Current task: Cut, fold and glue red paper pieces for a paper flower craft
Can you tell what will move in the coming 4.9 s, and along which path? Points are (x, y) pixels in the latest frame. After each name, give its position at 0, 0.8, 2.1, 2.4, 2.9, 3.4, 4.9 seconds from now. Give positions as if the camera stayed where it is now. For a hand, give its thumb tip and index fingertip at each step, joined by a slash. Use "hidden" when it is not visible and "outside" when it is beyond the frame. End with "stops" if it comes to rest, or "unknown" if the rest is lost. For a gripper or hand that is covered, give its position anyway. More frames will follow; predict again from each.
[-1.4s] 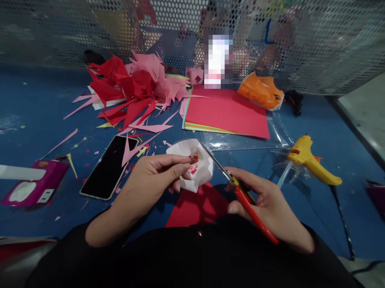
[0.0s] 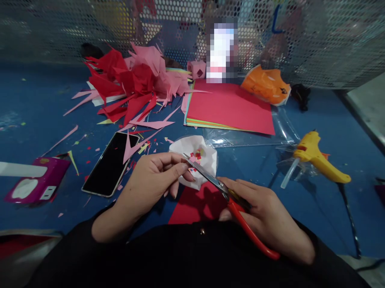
small pink paper strip: (187, 162) (188, 157) (186, 160) (190, 158) (186, 154) (188, 159) (185, 157)
left hand: (191, 163)/(193, 171) (188, 159)/(188, 164) (187, 162)/(189, 165) (188, 161)/(188, 167) (186, 156)/(186, 163) (186, 161)/(188, 163) (186, 157)/(186, 164)
right hand: (217, 210)/(210, 184) (218, 212)/(215, 183) (216, 214)/(210, 190) (218, 210)/(211, 186) (217, 214)/(216, 182) (213, 223)/(214, 179) (215, 215)/(216, 181)

